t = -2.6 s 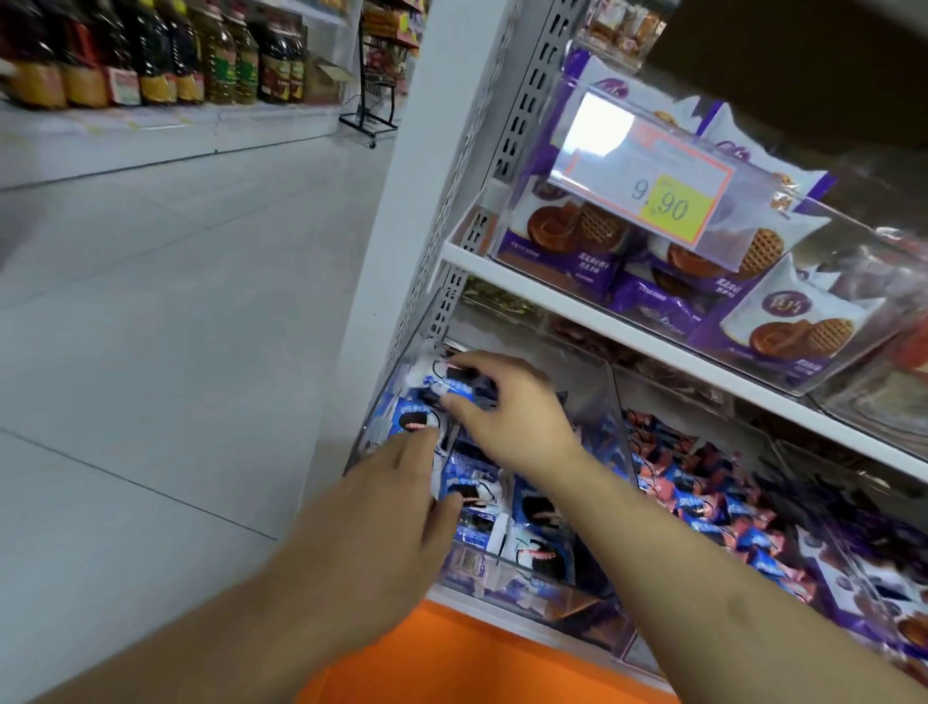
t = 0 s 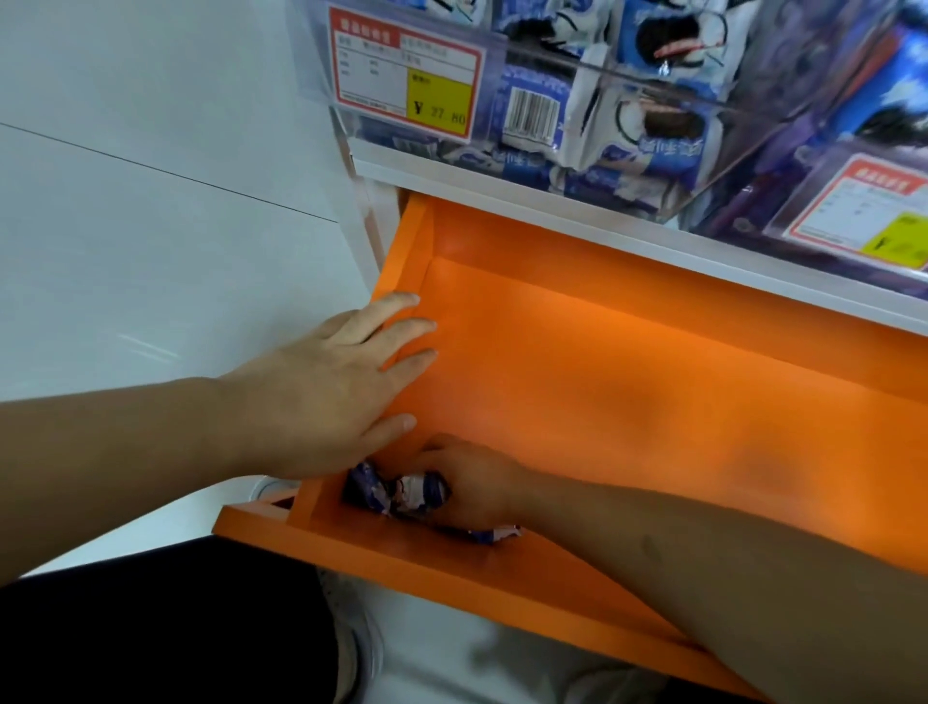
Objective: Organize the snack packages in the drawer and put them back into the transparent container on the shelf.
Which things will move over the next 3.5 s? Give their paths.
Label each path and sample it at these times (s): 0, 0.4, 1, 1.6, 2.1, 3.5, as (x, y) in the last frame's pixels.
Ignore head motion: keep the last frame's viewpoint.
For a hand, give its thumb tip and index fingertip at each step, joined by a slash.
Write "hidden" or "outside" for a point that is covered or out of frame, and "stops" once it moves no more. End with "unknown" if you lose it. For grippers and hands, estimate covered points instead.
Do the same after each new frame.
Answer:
bunch of blue cookie packets: (432, 502) (464, 491) (663, 4) outside outside outside
right hand: (423, 516)/(390, 465) (473, 482)/(449, 456) (605, 88)/outside outside unknown

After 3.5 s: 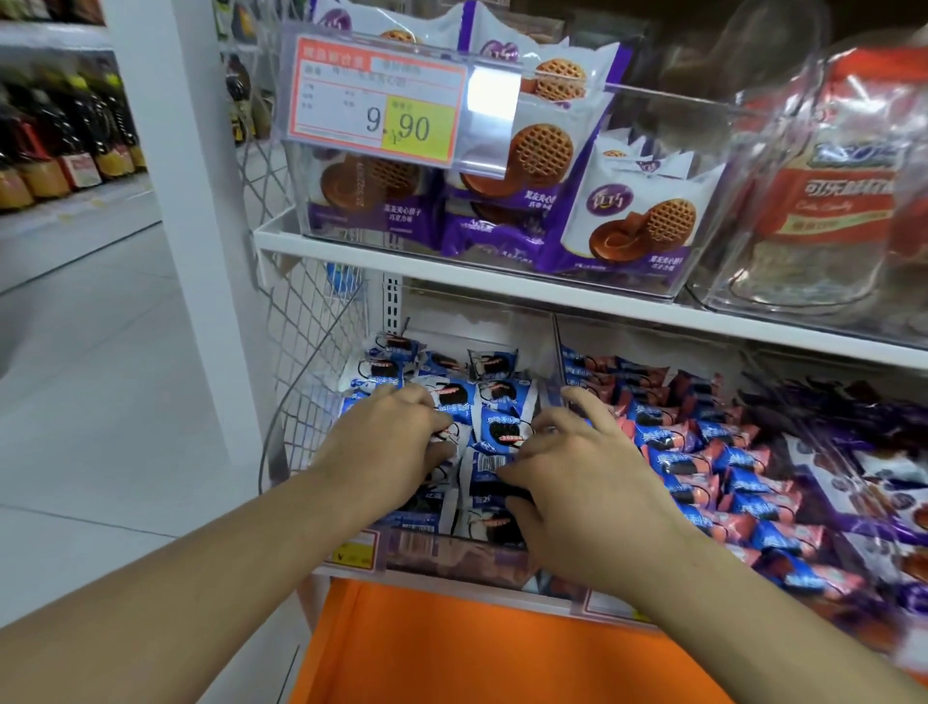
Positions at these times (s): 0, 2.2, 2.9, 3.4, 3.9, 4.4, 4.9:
bunch of blue cookie packets: (496, 457) (487, 480) hidden hidden hidden hidden hidden
blue cookie packet: hidden outside (467, 603) (371, 404) (408, 387) (412, 457) hidden
blue cookie packet: hidden outside (367, 540) (277, 489) (300, 499) (303, 492) (323, 492)
left hand: (456, 441)/(451, 423) outside/(322, 691) (397, 562)/(412, 524) (306, 492)/(300, 480) (318, 523)/(295, 428) (322, 524)/(296, 437) (336, 528)/(333, 427)
right hand: (516, 500)/(518, 500) outside (402, 662)/(419, 527) (376, 423)/(360, 375) (407, 396)/(402, 356) (408, 460)/(405, 432) (328, 541)/(318, 479)

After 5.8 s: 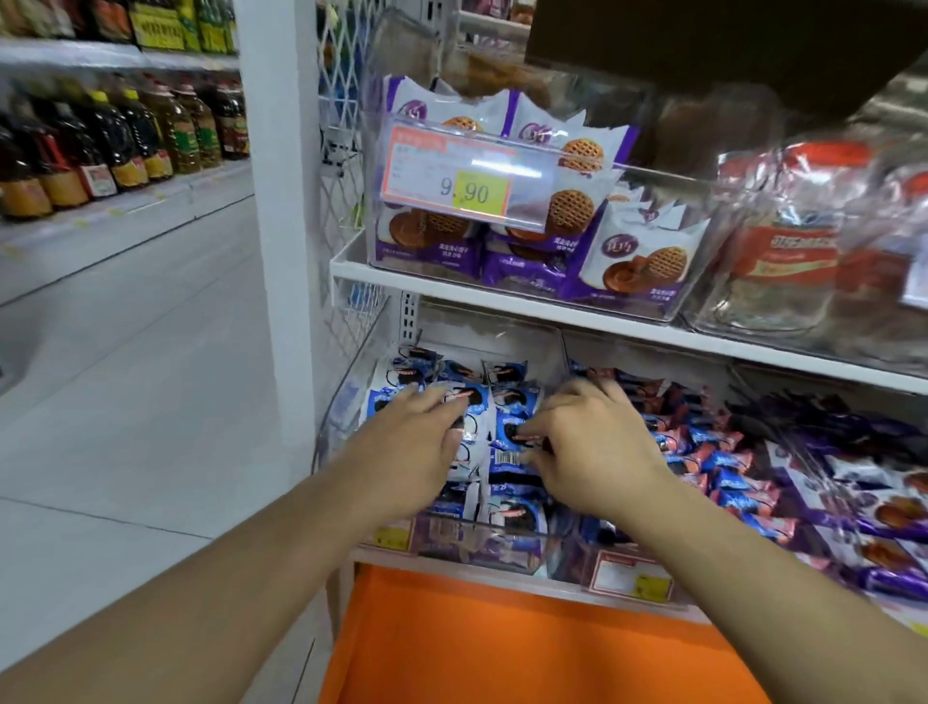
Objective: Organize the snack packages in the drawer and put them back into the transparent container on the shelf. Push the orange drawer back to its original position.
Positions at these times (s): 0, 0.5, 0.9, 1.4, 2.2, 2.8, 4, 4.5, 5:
orange drawer: (536, 646) (536, 646) (536, 646) (536, 646) outside outside outside stops
left hand: (462, 428)/(468, 387) (484, 442)/(481, 385) (481, 416)/(483, 383) (498, 404)/(490, 366) outside (531, 693)/(550, 637) (618, 667)/(628, 597) (487, 376)/(494, 360) (520, 400)/(536, 380)
right hand: (515, 451)/(521, 432) (514, 460)/(524, 440) (520, 425)/(521, 415) (517, 408)/(508, 394) outside outside/(654, 671) (670, 694)/(647, 649) (559, 373)/(542, 359) (557, 353)/(552, 356)

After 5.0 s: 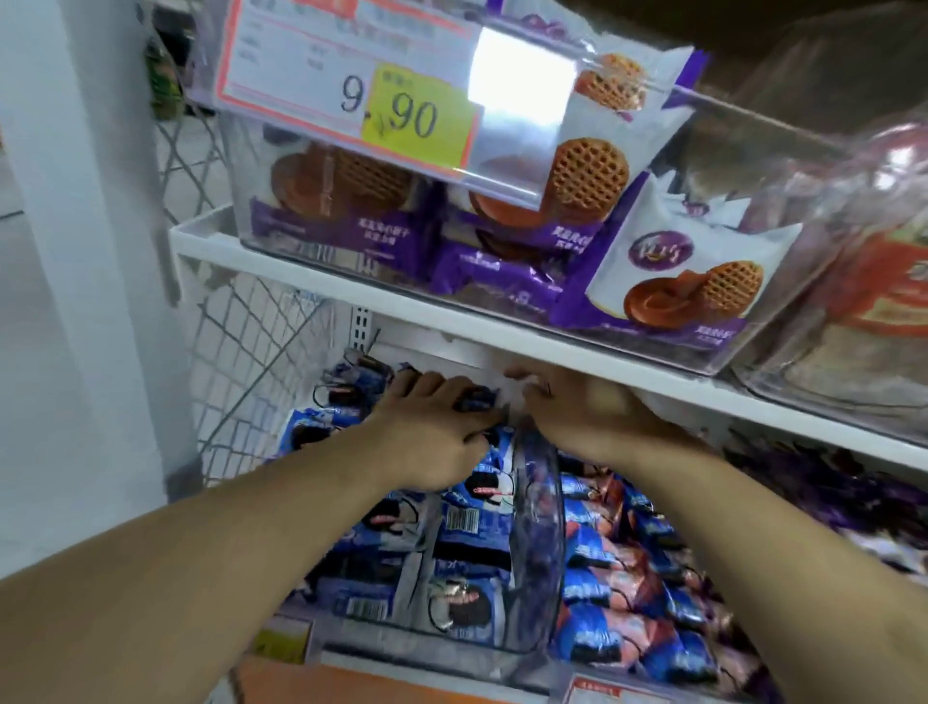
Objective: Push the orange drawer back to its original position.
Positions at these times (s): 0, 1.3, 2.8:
left hand: (484, 437)/(507, 408) (423, 409)/(408, 359) (426, 436)/(400, 360)
right hand: (536, 379)/(529, 380) (514, 439)/(522, 439) (433, 444)/(450, 385)

